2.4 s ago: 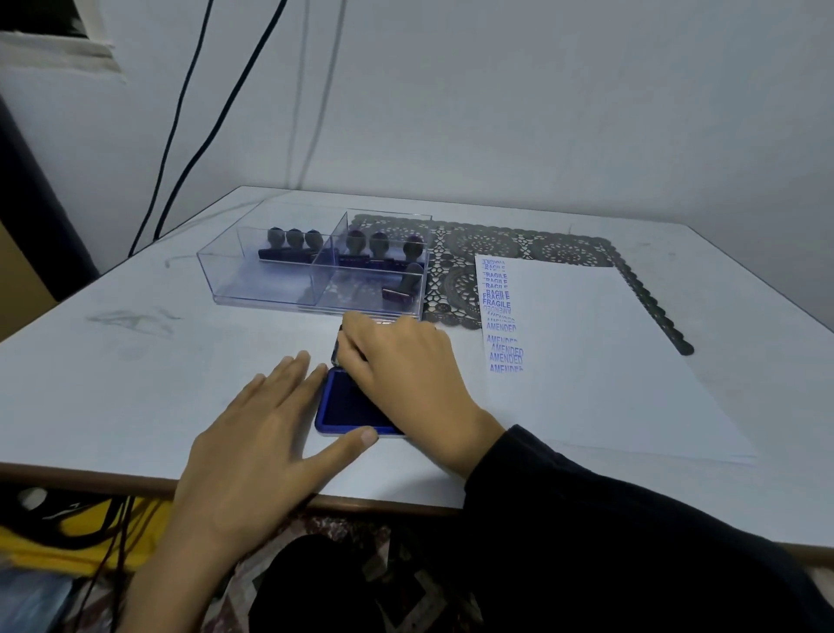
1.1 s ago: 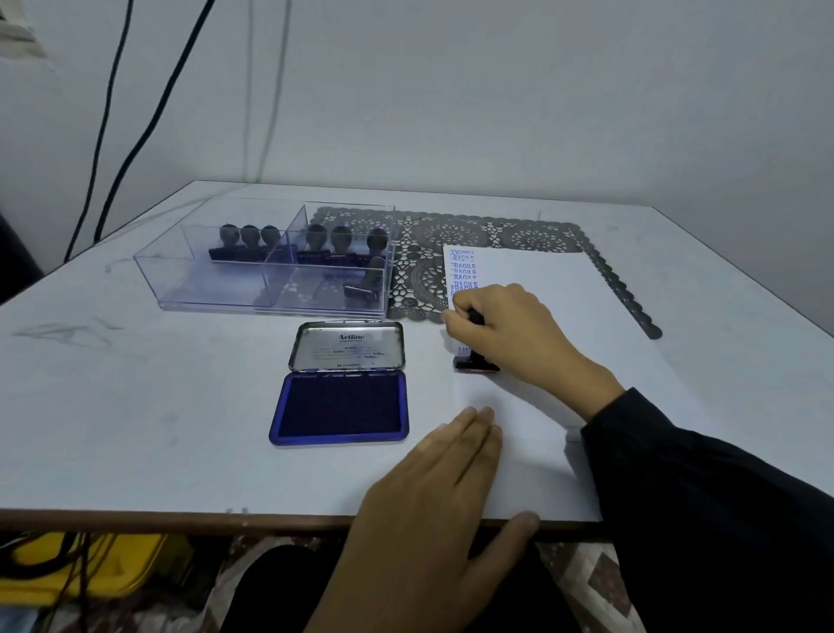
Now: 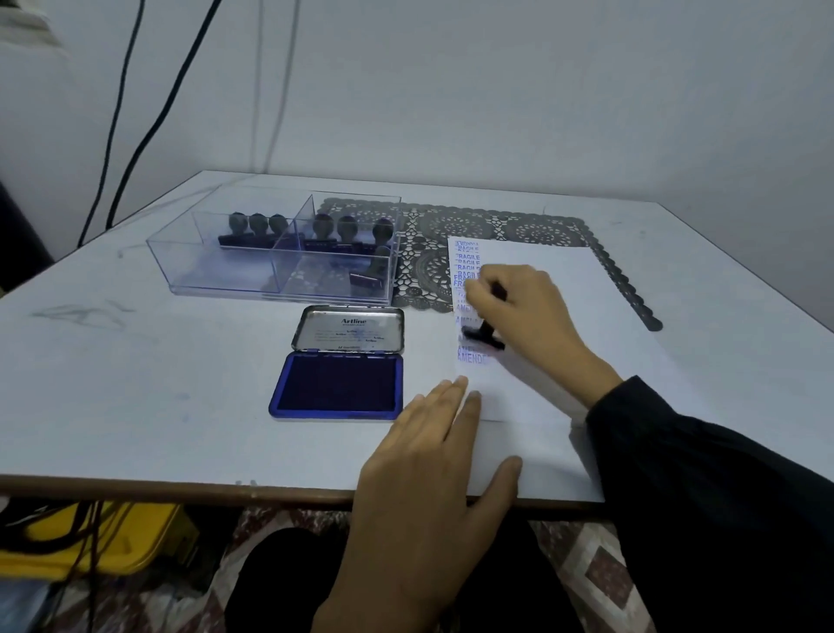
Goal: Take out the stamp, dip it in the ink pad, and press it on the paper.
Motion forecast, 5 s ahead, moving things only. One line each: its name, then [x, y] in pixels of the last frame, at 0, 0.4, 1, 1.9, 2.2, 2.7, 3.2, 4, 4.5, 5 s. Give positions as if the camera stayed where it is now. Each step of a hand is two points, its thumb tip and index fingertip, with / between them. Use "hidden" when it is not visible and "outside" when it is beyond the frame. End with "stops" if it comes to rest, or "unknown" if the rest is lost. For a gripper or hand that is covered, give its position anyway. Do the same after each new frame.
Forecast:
black rubber stamp (AMENDED): [487, 324] [511, 311] [418, 210] [323, 312] [295, 342] [485, 328] [469, 346] [508, 285] [425, 217] hidden
blue ink pad with metal lid: [339, 377] [319, 371] stops
left hand: [513, 457]/[475, 400] [485, 447]/[442, 408] [343, 397]/[301, 291] [294, 413]/[246, 313] [296, 411]/[243, 301] [491, 425]/[465, 380] [479, 417]/[453, 391] [476, 411]/[456, 365] [289, 321]/[282, 275] [271, 248]/[273, 240]
right hand: [470, 282]/[499, 308] [503, 272]/[527, 299] [398, 162]/[422, 192] [275, 322]/[298, 330] [274, 306]/[307, 324] [453, 273]/[497, 306] [455, 300]/[483, 325] [497, 231]/[520, 262] [405, 180]/[432, 201] [312, 257]/[336, 254]

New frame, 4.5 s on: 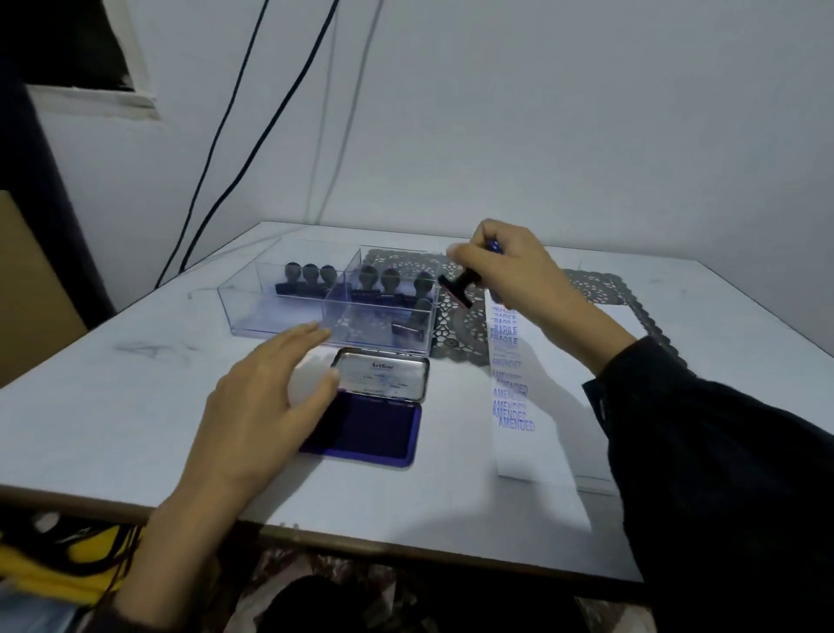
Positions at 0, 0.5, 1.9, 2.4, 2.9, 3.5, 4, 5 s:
black rubber stamp (AMENDED): [467, 279] hidden [377, 318] stops
black rubber stamp (SAMPLE): [422, 288] hidden [379, 289] [383, 326] [353, 375] [349, 396] [515, 372] [529, 395]
left hand: [339, 370]/[333, 326] [325, 301]/[325, 291] [322, 328]/[329, 286] [319, 336]/[328, 287] [318, 339]/[327, 286] [322, 340]/[326, 287] [416, 382]/[421, 315] [512, 469]/[490, 424]
right hand: [450, 245]/[473, 264] [357, 307]/[379, 305] [372, 277]/[383, 279] [382, 320]/[387, 316] [329, 380]/[347, 379] [333, 347]/[354, 363] [479, 323]/[528, 348] [506, 349]/[540, 372]

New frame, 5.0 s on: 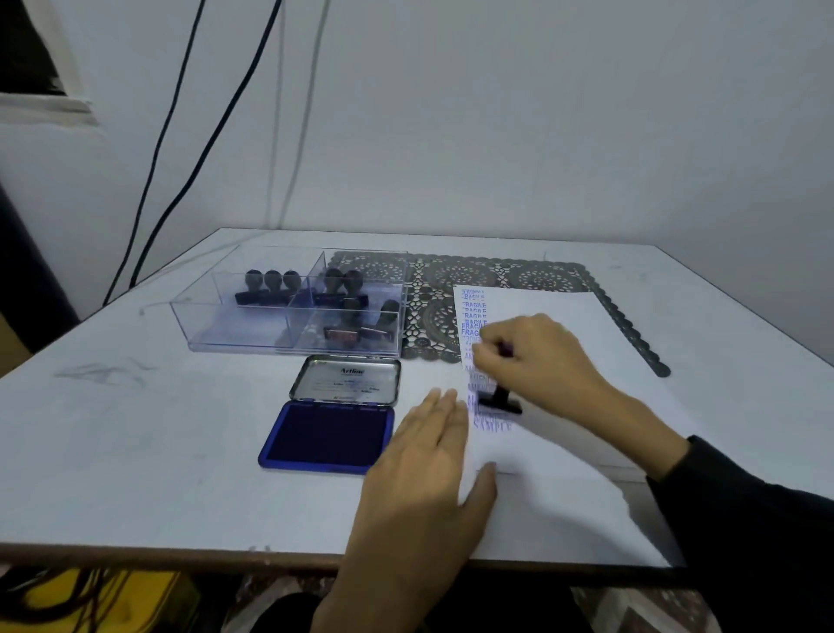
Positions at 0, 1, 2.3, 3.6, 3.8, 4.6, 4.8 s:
black rubber stamp (SAMPLE): [502, 389] hidden [494, 416] [664, 367] [668, 370] [682, 407] [673, 407]
stamped white paper: [580, 352] [580, 352] [580, 352] [580, 352] [567, 370] [549, 393] [545, 397]
left hand: [489, 465]/[465, 422] [309, 472]/[266, 374] [489, 469]/[445, 439] [520, 454]/[492, 362] [520, 459]/[491, 367] unknown
right hand: [477, 345]/[511, 365] [297, 368]/[316, 378] [469, 378]/[502, 391] [662, 329]/[667, 350] [669, 334]/[682, 356] [682, 366]/[684, 392] [675, 360]/[688, 401]

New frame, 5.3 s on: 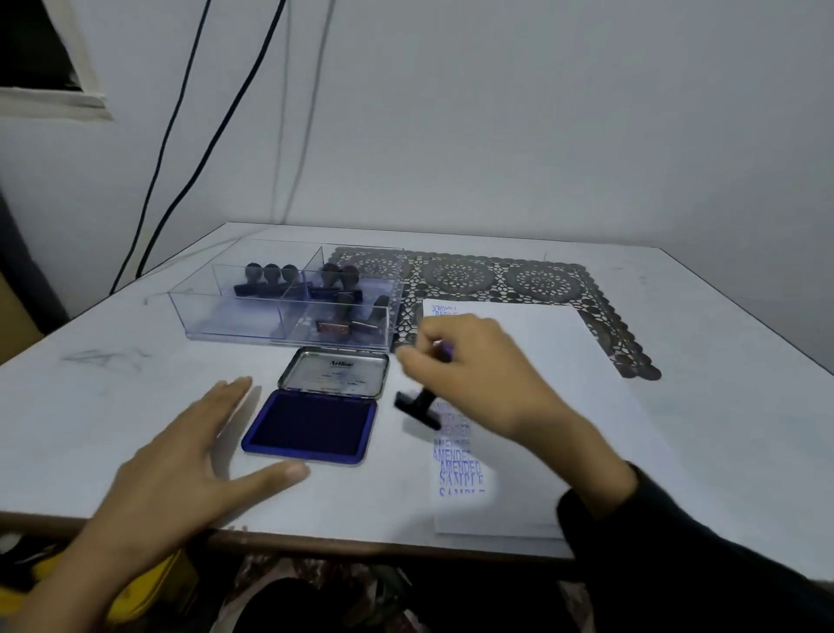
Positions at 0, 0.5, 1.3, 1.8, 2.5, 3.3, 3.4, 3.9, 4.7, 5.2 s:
black rubber stamp (SAMPLE): [425, 397] [302, 396] [405, 302] [478, 290] [472, 291] [475, 271] [482, 252] [411, 312] [430, 285] [441, 269]
left hand: [305, 470]/[265, 362] [301, 464]/[280, 370] [321, 437]/[301, 353] [481, 343]/[451, 300] [479, 349]/[451, 309] [479, 350]/[449, 311] [480, 346]/[447, 302] [298, 387]/[286, 338] [302, 454]/[277, 354] [421, 422]/[394, 315]
right hand: [397, 351]/[432, 376] [297, 379]/[312, 377] [380, 274]/[405, 281] [463, 271]/[483, 269] [465, 276]/[474, 275] [470, 255]/[481, 259] [481, 233]/[493, 236] [398, 288]/[417, 292] [296, 385]/[303, 378] [424, 244]/[446, 247]

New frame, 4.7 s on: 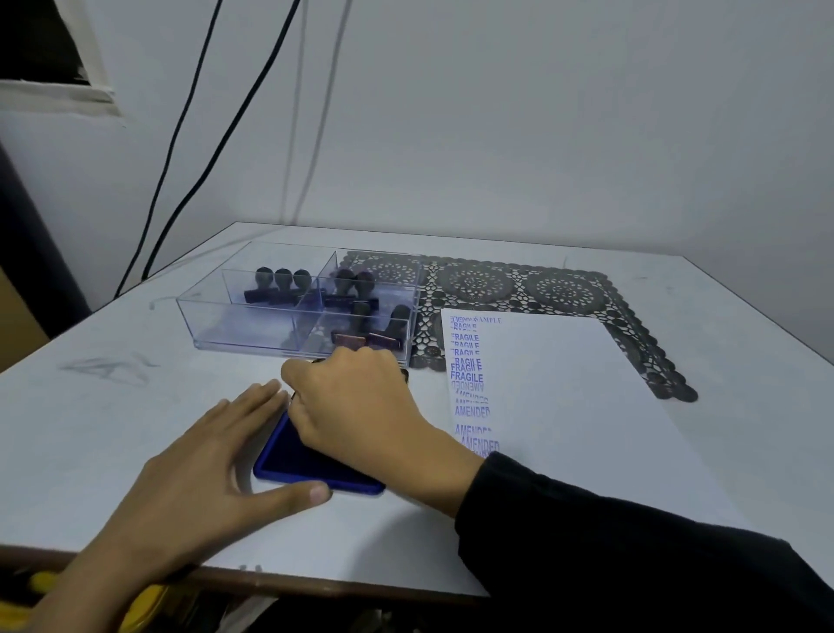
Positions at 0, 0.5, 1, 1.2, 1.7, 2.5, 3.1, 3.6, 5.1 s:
black rubber stamp (SAMPLE): [455, 298] [467, 281] [490, 304] [489, 314] [497, 295] [361, 384] [395, 349] [423, 322] [512, 266]
left hand: [323, 489]/[292, 370] [457, 459]/[424, 335] [533, 453]/[503, 405] [536, 449]/[505, 408] [530, 437]/[506, 391] [309, 457]/[291, 364] [321, 491]/[296, 367] [371, 474]/[341, 348] [533, 445]/[494, 401]
right hand: [312, 403]/[320, 398] [449, 253]/[474, 258] [479, 286]/[495, 286] [478, 294]/[490, 297] [491, 275]/[500, 281] [339, 351]/[364, 359] [310, 392]/[321, 391] [401, 294]/[423, 298] [510, 245]/[521, 251]

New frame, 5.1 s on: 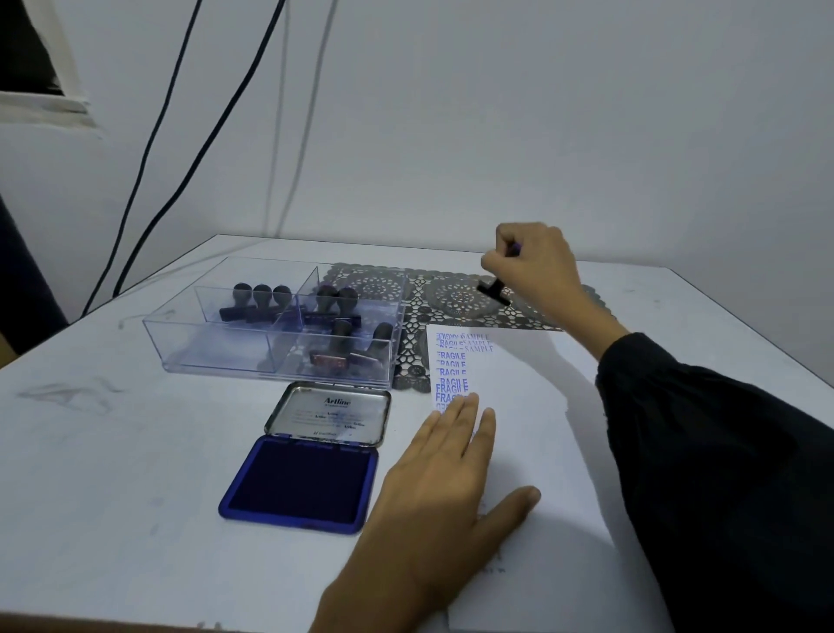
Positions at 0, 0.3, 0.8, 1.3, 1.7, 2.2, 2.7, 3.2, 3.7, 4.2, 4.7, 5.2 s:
black rubber stamp (SAMPLE): [498, 282] [491, 281] [326, 424] [328, 426] [330, 428] [332, 431] [490, 335] [478, 346] [477, 347] [497, 315] [361, 383] hidden
left hand: [521, 475]/[481, 424] [456, 468]/[433, 362] [288, 528]/[267, 389] [300, 542]/[292, 406] [314, 547]/[291, 447] [301, 539]/[269, 380] [532, 482]/[487, 373] [515, 473]/[472, 451] [518, 480]/[472, 448] [519, 480]/[479, 452] [318, 529]/[275, 385] [288, 545]/[249, 396]
right hand: [496, 260]/[507, 267] [484, 251]/[503, 261] [303, 382]/[325, 394] [260, 409]/[276, 423] [272, 468]/[278, 458] [292, 392]/[318, 397] [473, 303]/[490, 313] [468, 314]/[477, 322] [473, 313]/[479, 324] [492, 284]/[507, 292] [339, 337]/[366, 351] [282, 400]/[297, 405]

